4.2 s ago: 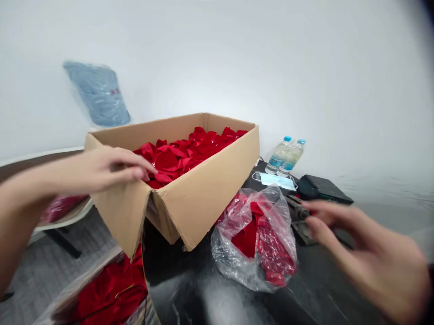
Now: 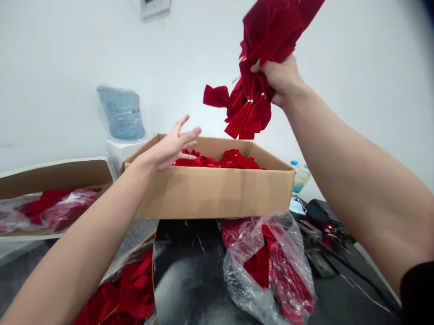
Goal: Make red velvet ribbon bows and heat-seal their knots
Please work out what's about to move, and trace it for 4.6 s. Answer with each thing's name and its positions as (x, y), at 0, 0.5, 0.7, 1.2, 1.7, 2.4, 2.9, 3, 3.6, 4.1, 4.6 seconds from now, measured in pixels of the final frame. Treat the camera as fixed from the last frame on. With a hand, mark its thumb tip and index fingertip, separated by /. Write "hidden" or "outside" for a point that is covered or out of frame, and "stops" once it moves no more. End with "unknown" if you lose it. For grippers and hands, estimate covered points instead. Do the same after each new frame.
bunch of red velvet bows: (264, 68) (196, 204) (190, 254) (196, 252) (195, 255) (189, 246) stops
red velvet bow: hidden hidden hidden hidden hidden (223, 244) outside outside (270, 314) stops
short red ribbon strip: hidden hidden hidden hidden hidden hidden hidden hidden (293, 268) (290, 272) (289, 280)
left hand: (198, 128)/(188, 115) (198, 243)/(202, 210) (165, 250)/(166, 239) (181, 253)/(171, 228) (195, 277)/(201, 262) (210, 240)/(216, 229) (261, 324)/(260, 322) outside (289, 272)/(288, 267) (283, 271)/(282, 263) (285, 284)/(283, 272)
right hand: (248, 64)/(255, 52) (191, 223)/(177, 190) (181, 244)/(187, 226) (212, 253)/(210, 242) (218, 252)/(214, 254) (278, 234)/(278, 220) (270, 270)/(260, 269) (273, 263)/(269, 263) (305, 284)/(304, 277) (295, 280)/(289, 257) (299, 286)/(296, 287)

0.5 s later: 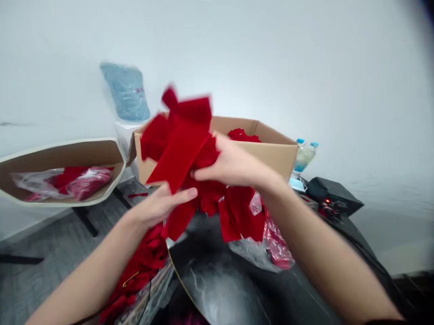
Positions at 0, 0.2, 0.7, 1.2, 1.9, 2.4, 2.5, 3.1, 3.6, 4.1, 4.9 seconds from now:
bunch of red velvet bows: (200, 167) (195, 217) (200, 214) (199, 216) (194, 209) stops
red velvet bow: hidden hidden hidden hidden (223, 200) (250, 260) (255, 265) (261, 254) (261, 254) (261, 254) (284, 287)
short red ribbon strip: hidden hidden hidden hidden hidden hidden hidden (283, 221) (281, 225) (279, 231) (336, 309)
left hand: (201, 189)/(205, 170) (174, 209)/(174, 202) (187, 212)/(178, 193) (199, 230)/(204, 220) (212, 199)/(218, 192) (250, 247)/(250, 249) (259, 257)/(258, 259) (279, 224)/(279, 221) (274, 224)/(274, 219) (275, 233)/(274, 226) (290, 290)/(277, 270)
right hand: (195, 176)/(182, 149) (187, 206)/(192, 193) (213, 211)/(212, 204) (219, 212)/(215, 214) (270, 181)/(271, 172) (264, 228)/(256, 226) (268, 222)/(264, 222) (292, 232)/(292, 228) (284, 230)/(281, 215) (287, 234)/(284, 235) (334, 304)/(333, 310)

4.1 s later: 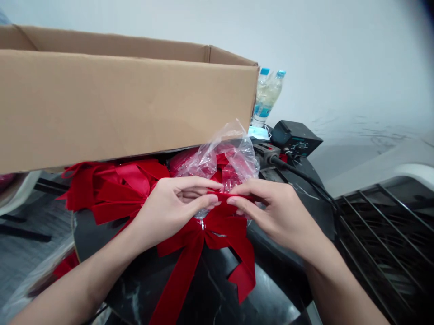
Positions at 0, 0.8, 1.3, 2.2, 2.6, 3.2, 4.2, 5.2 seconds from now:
red velvet bow: (203, 233) (221, 281) (237, 235) (243, 230) (240, 228) (236, 226) (246, 232) (269, 267)
short red ribbon strip: (224, 198) (286, 288) (274, 221) (241, 226) (238, 223) (235, 219) (244, 226) hidden
left hand: (218, 202)/(220, 191) (228, 284)/(215, 256) (236, 214)/(241, 222) (245, 236)/(232, 233) (235, 220)/(231, 220) (233, 218)/(224, 211) (238, 224)/(219, 214) (245, 245)/(237, 233)
right hand: (234, 200)/(231, 202) (284, 286)/(283, 287) (276, 221)/(276, 222) (241, 232)/(242, 239) (244, 234)/(242, 235) (241, 230)/(243, 235) (249, 234)/(256, 240) unknown

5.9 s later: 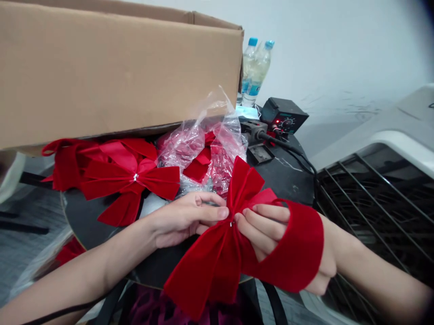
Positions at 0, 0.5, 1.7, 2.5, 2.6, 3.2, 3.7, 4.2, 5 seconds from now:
red velvet bow: (232, 227) (232, 224) (223, 225) (218, 231) (214, 229) (217, 226) (219, 214) (215, 201) (216, 203)
left hand: (233, 213)/(224, 210) (237, 232)/(220, 219) (233, 221)/(218, 186) (231, 229)/(226, 187) (230, 226)/(224, 186) (227, 223)/(224, 184) (225, 205)/(219, 182) (218, 195)/(208, 169) (216, 202)/(211, 173)
right hand: (261, 257)/(235, 237) (267, 259)/(236, 238) (240, 220)/(225, 219) (226, 213)/(218, 216) (228, 210)/(215, 208) (230, 211)/(227, 208) (243, 210)/(233, 205) (222, 205)/(218, 205) (217, 196)/(222, 201)

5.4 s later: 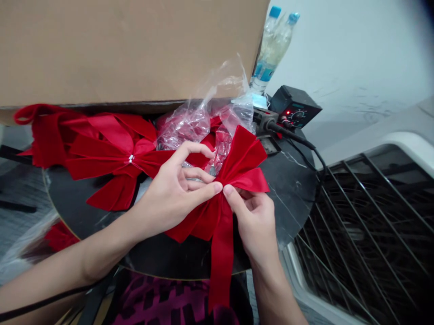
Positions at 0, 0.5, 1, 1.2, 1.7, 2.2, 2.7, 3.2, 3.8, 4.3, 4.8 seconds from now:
black soldering iron: (282, 131) (282, 131) (282, 131) (282, 131) (282, 131) (282, 131) (282, 131) (282, 131) (298, 129) (313, 190) hidden
red velvet bow: (222, 193) (219, 219) (225, 218) (228, 213) (225, 213) (222, 219) (223, 216) (228, 200) (221, 189) (219, 189) (216, 189)
left hand: (223, 191)/(213, 159) (232, 211)/(216, 174) (230, 205)/(229, 174) (234, 202)/(226, 170) (231, 203)/(222, 174) (236, 224)/(230, 171) (233, 211)/(226, 199) (230, 197)/(232, 192) (221, 182)/(223, 177) stops
right hand: (223, 186)/(224, 191) (235, 207)/(221, 198) (238, 207)/(232, 206) (243, 207)/(231, 203) (239, 210)/(234, 212) (232, 208)/(231, 201) (233, 202)/(229, 192) (273, 143)/(283, 145) (291, 130)/(297, 127) (314, 187)/(313, 187) unknown

